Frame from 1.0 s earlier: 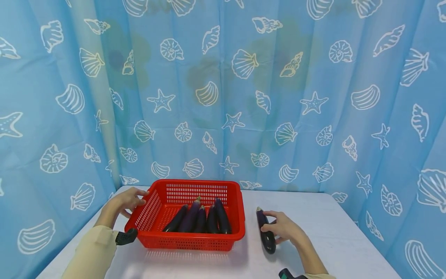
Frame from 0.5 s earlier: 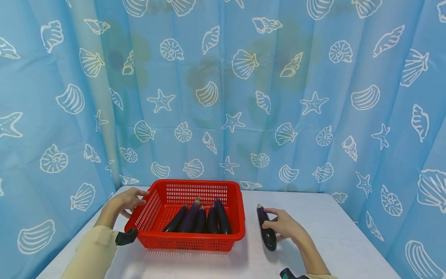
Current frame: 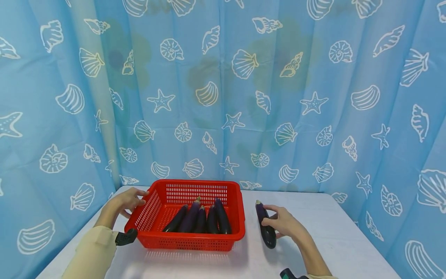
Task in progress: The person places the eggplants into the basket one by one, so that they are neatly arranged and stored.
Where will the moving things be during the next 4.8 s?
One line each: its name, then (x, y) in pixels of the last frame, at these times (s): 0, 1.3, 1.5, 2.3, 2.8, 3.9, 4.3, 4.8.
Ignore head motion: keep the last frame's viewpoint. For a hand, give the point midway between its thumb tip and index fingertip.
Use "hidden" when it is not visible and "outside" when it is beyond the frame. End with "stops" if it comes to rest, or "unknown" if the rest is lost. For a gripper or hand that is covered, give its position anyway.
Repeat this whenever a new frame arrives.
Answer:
dark purple eggplant: (266, 225) (256, 217) (253, 216) (242, 214) (236, 212) (219, 214) (217, 217) (216, 219)
right hand: (265, 211) (256, 204) (253, 203) (242, 201) (235, 200) (220, 206) (217, 209) (218, 213)

